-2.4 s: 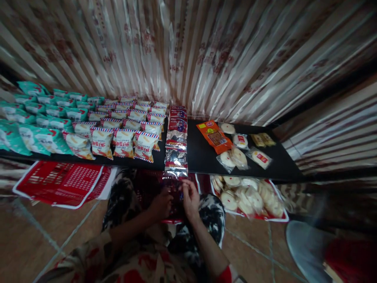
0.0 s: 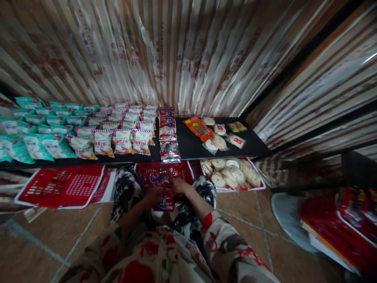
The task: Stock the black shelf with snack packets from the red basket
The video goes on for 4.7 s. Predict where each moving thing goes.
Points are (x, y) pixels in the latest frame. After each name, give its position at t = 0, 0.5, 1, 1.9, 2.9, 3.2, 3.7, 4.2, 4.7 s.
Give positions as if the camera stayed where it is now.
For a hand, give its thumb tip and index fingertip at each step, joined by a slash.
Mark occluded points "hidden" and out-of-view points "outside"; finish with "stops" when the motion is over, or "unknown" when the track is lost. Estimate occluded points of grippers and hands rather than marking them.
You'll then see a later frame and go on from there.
red and silver snack packet: (165, 194) (165, 196) (162, 190) (176, 173) (181, 157) (184, 149) (175, 149) (180, 150) (171, 138)
left hand: (162, 197)/(165, 191) (158, 208)/(163, 208) (154, 194)/(158, 195) (169, 188)/(171, 183) (174, 165)/(174, 166) (175, 160)/(171, 152) (176, 148)/(176, 150) (177, 153)/(178, 153) (167, 150)/(167, 143)
right hand: (171, 190)/(169, 189) (174, 201)/(169, 201) (171, 194)/(164, 195) (186, 158)/(183, 160) (184, 160)/(183, 159) (186, 154)/(184, 153) (187, 150)/(186, 145) (185, 136)/(184, 136) (175, 123)/(173, 127)

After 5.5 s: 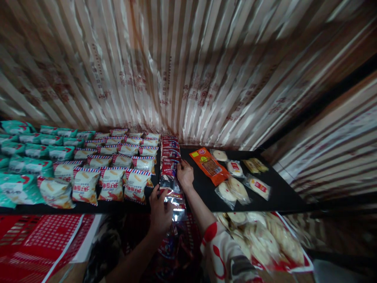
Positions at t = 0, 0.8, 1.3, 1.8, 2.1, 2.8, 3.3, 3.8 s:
red and silver snack packet: (171, 183) (174, 182) (174, 180) (173, 177) (173, 177) (169, 175) stops
left hand: (167, 203)/(169, 191) (178, 163)/(179, 159) (182, 168)/(177, 159) (182, 171)/(178, 160) (181, 171)/(178, 159) (177, 170)/(174, 158) stops
right hand: (179, 164)/(178, 160) (179, 163)/(180, 158) (191, 158)/(186, 154) (193, 155)/(187, 150) (195, 157)/(188, 151) (192, 157)/(186, 151) (190, 151)/(185, 147) (187, 149)/(183, 145)

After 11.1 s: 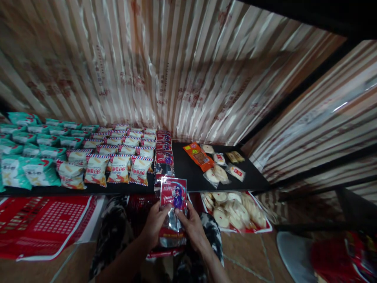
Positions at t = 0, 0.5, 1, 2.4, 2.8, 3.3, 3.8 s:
red and silver snack packet: (173, 208) (180, 189) (173, 166) (167, 166) stops
left hand: (173, 204)/(172, 203) (172, 205)/(167, 197) (166, 187)/(162, 179) (164, 192)/(166, 183) (163, 187)/(166, 175) stops
right hand: (177, 209)/(178, 200) (184, 189)/(189, 179) (175, 165)/(183, 157) (170, 160)/(174, 151) (168, 160)/(171, 154) (160, 156)/(162, 150) (156, 158)/(161, 150)

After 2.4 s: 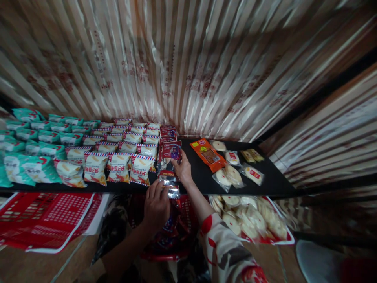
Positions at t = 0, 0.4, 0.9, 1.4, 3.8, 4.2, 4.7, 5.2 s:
red and silver snack packet: hidden hidden hidden hidden (167, 235) (172, 245) (186, 208) (191, 199)
left hand: (166, 195)/(169, 186) (166, 190)/(169, 177) (168, 189)/(170, 177) (168, 189)/(170, 178) (165, 227)/(166, 225) (167, 228)/(170, 214) (174, 224)/(172, 204) (179, 212)/(178, 199)
right hand: (174, 159)/(180, 149) (173, 160)/(176, 152) (163, 155)/(166, 148) (159, 157)/(165, 148) (168, 236)/(167, 222) (175, 240)/(172, 239) (192, 207)/(190, 203) (196, 208)/(197, 200)

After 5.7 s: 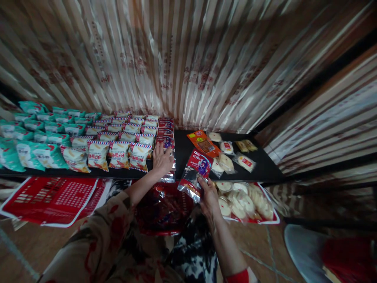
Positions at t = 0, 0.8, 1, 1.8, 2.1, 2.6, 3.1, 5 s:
red and silver snack packet: (195, 175) (189, 160) (189, 145) (168, 131) (167, 132) stops
right hand: (199, 178)/(200, 175) (193, 162)/(194, 160) (192, 147)/(194, 146) (171, 131)/(177, 125) (169, 131)/(173, 126) (168, 131)/(172, 126) (168, 133)/(171, 130) (164, 211)/(166, 206)

